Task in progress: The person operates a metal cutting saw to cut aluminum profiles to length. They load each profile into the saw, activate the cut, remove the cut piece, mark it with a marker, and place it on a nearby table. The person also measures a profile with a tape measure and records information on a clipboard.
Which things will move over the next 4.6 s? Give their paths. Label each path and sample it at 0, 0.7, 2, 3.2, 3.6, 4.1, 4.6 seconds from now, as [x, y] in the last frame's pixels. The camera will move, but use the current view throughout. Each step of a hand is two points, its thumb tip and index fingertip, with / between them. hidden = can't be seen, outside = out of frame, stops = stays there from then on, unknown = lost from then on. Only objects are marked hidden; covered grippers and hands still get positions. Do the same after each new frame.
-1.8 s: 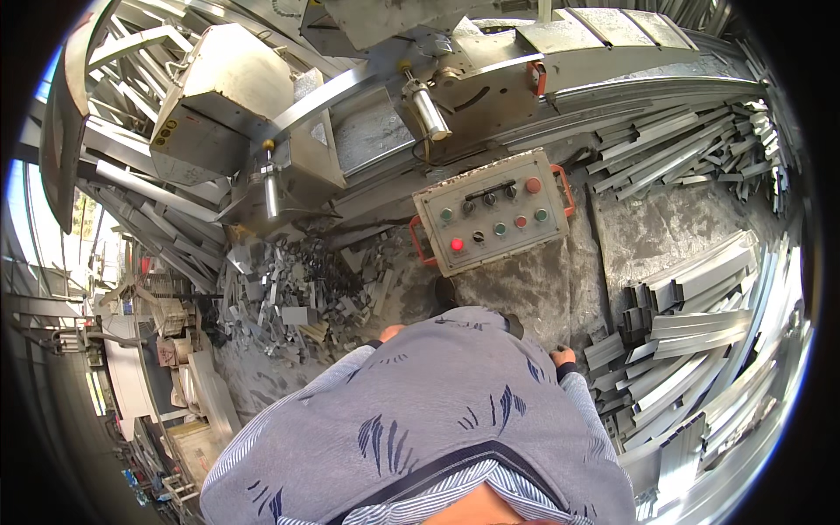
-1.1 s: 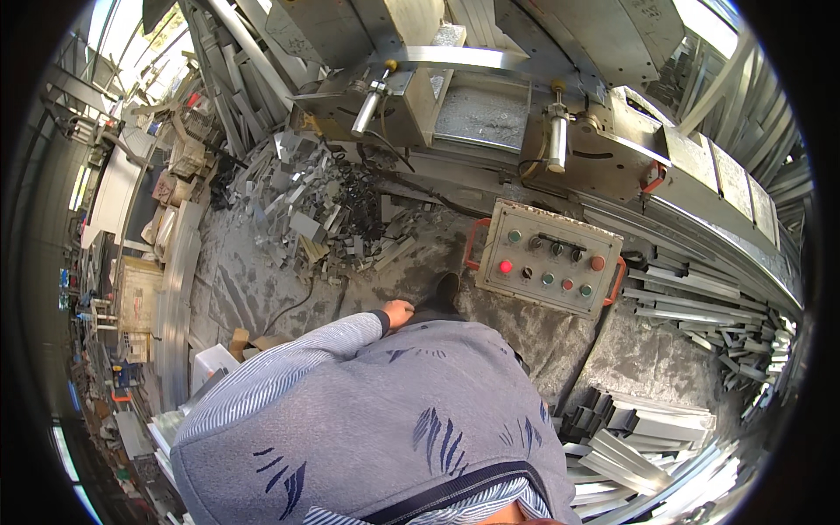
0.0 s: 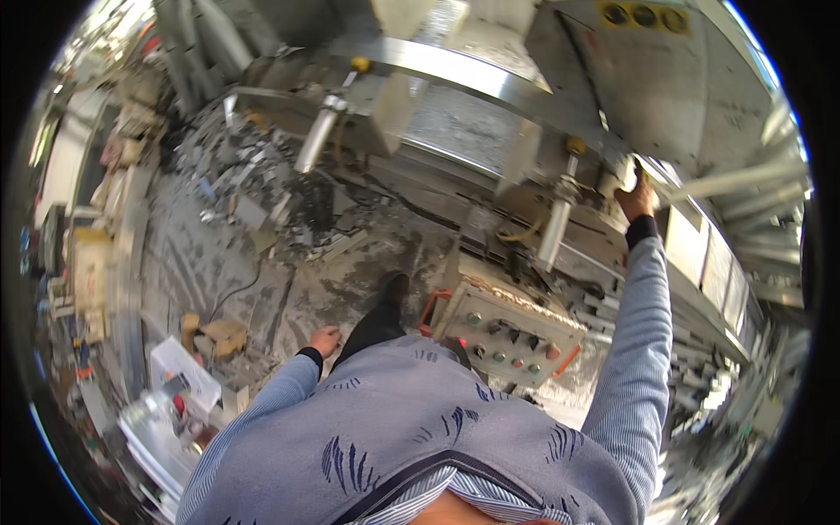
short aluminum profile pair: [472, 74] [472, 74] [472, 74] [499, 87] [501, 86] [506, 89] [507, 81]
small aluminum offcut: [625, 172] [509, 244] hidden hidden hidden hidden hidden
black marker pen: [520, 329] [520, 329] [520, 329] [520, 329] [520, 329] [529, 341] [399, 395]
left hand: [340, 334]/[340, 330] [434, 290]/[432, 237] [322, 168]/[325, 156] [479, 101]/[493, 67] [478, 102]/[493, 66] [478, 104]/[490, 68] [474, 91]/[493, 63]
right hand: [618, 189]/[634, 160] [554, 253]/[553, 217] [448, 337]/[459, 317] [478, 351]/[472, 357] [505, 345]/[508, 355] [532, 338]/[528, 345] [393, 387]/[398, 385]

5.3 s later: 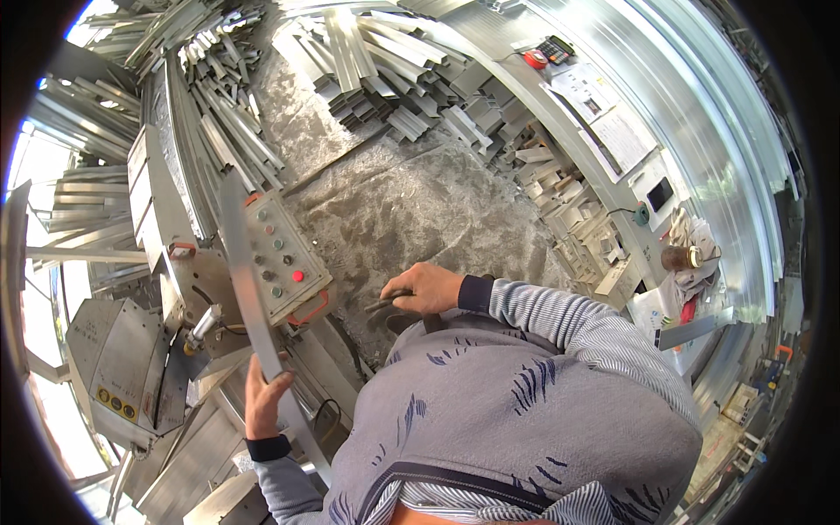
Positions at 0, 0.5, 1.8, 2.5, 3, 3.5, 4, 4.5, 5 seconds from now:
short aluminum profile pair: [262, 341] [451, 218] [537, 195] [559, 211] [555, 206] [374, 97] [358, 145] [354, 227] [341, 265]
black marker pen: [394, 297] [462, 300] hidden hidden hidden [551, 284] [572, 304] [532, 260] [451, 257]
black marker cap: hidden hidden hidden hidden hidden hidden hidden [439, 187] [424, 195]
left hand: [284, 380]/[277, 355] [398, 349]/[424, 312] [377, 278]/[428, 272] [414, 270]/[447, 261] [407, 287]/[439, 263] [354, 225]/[364, 173] [383, 198]/[378, 169] [471, 273]/[472, 246] [457, 257]/[462, 224]
right hand: [399, 302]/[386, 296] [452, 300]/[450, 304] [454, 296]/[449, 276] [481, 294]/[471, 275] [498, 279]/[494, 261] [537, 280]/[532, 262] [536, 304]/[550, 267] [532, 253]/[519, 228] [442, 255]/[439, 237]

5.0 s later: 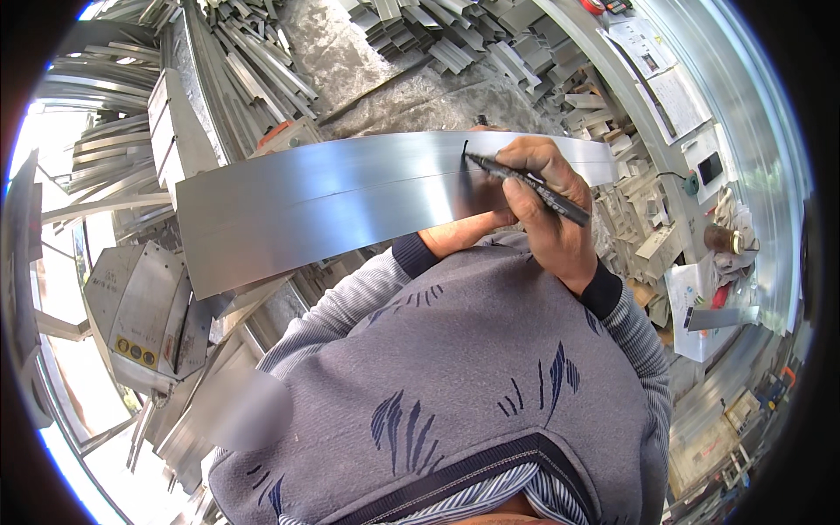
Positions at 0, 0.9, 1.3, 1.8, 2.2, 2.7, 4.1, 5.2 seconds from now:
short aluminum profile pair: [387, 190] [422, 179] [416, 173] [416, 171] [416, 168] [417, 168] [439, 146] [698, 298]
black marker pen: [529, 188] [566, 186] [562, 207] [563, 200] [564, 200] [565, 192] [613, 222] [645, 371]
black marker cap: [482, 121] [505, 129] [497, 126] [497, 128] [497, 126] [497, 126] hidden [629, 193]
left hand: [516, 192]/[521, 157] [538, 219]/[545, 182] [529, 216]/[531, 199] [527, 218]/[529, 203] [529, 217]/[531, 199] [530, 213]/[534, 193] [509, 210]/[515, 183] [620, 213]/[623, 196]
right hand: [508, 186]/[505, 165] [551, 176]/[544, 171] [550, 196]/[541, 188] [547, 194]/[539, 187] [547, 188]/[539, 186] [551, 183]/[542, 183] [590, 200]/[589, 189] [628, 362]/[652, 349]

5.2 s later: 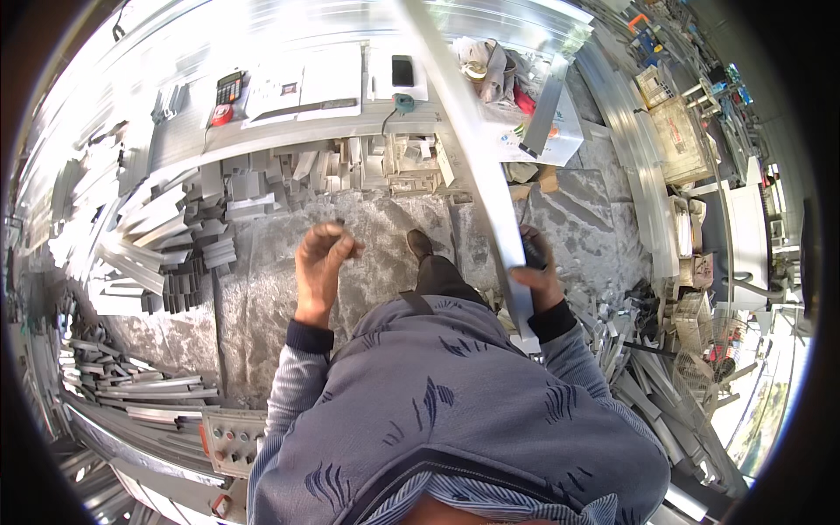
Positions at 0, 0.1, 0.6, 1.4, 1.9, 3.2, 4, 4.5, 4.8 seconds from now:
short aluminum profile pair: [482, 164] [538, 135] [566, 102] [553, 99] [553, 94] [552, 88] [453, 164] hidden hidden
black marker pen: [532, 249] [564, 207] [574, 138] [553, 133] [549, 129] [555, 126] [307, 260] [277, 322] [241, 315]
black marker cap: [339, 224] [346, 237] hidden hidden hidden hidden [285, 311] [281, 353] [247, 342]
left hand: [350, 244]/[342, 230] [352, 244]/[344, 248] [361, 203]/[352, 213] [355, 183]/[348, 191] [357, 182]/[350, 190] [358, 187]/[351, 201] [258, 314]/[281, 321] [260, 352]/[279, 355] [229, 343]/[245, 335]
right hand: [510, 271]/[516, 232] [542, 214]/[553, 194] [555, 128]/[574, 136] [535, 127]/[558, 132] [531, 122]/[556, 128] [537, 120]/[558, 118] [299, 271]/[295, 280] [272, 331]/[276, 336] [237, 329]/[241, 323]

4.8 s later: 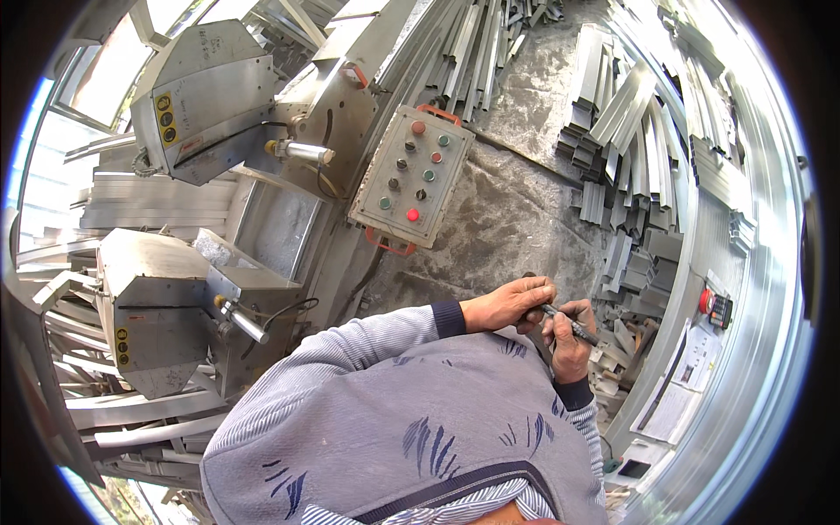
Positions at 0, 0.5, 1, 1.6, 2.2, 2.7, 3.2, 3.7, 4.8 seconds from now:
black marker pen: [568, 324] [582, 238] [570, 197] [586, 154] hidden hidden hidden hidden hidden
black marker cap: [542, 307] [552, 226] hidden hidden hidden hidden hidden hidden hidden
left hand: [551, 288]/[548, 306] [563, 218]/[556, 229] [554, 179]/[562, 183] [549, 126]/[535, 110] [530, 136]/[525, 135] [549, 136]/[540, 137] [558, 133]/[548, 135] [565, 122]/[554, 123] [540, 67]/[534, 69]
right hand: [561, 314]/[562, 313] [588, 243]/[586, 234] [575, 197]/[573, 204] [585, 160]/[582, 151] [618, 160]/[632, 166] [604, 158]/[624, 169] [609, 162]/[628, 174] [615, 168]/[628, 177] [636, 167]/[638, 169]

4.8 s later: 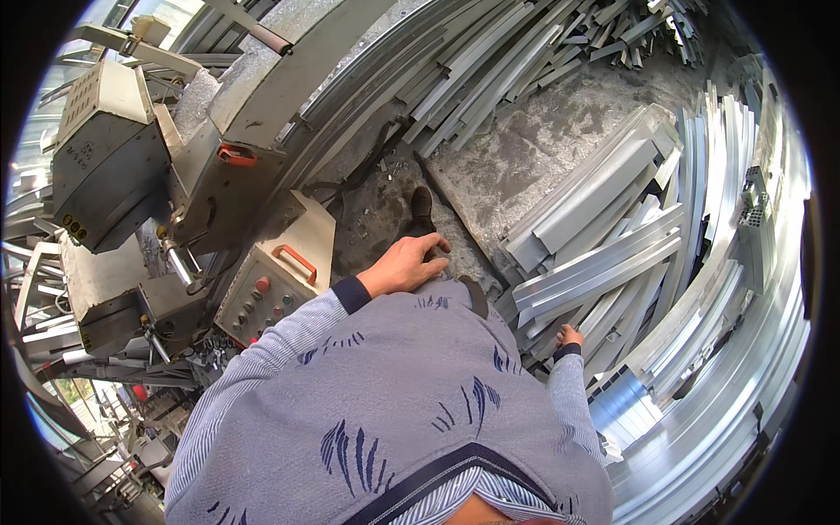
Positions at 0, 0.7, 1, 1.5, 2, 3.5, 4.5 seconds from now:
black marker pen: hidden [526, 231] [503, 197] [515, 192] [522, 196] [528, 194] [520, 193]
long narrow aluminum profile: hidden hidden hidden [447, 89] [443, 101] [470, 96] [493, 57]
left hand: [443, 264]/[443, 251] [395, 162]/[393, 160] [376, 184]/[373, 185] [426, 168]/[420, 172] [415, 150]/[402, 147] [430, 160]/[422, 155] [429, 158]/[428, 158]
right hand: [561, 324]/[564, 326] [515, 233]/[523, 230] [498, 204]/[508, 194] [511, 196]/[522, 187] [518, 198]/[526, 190] [523, 197]/[531, 188] [517, 195]/[526, 191]

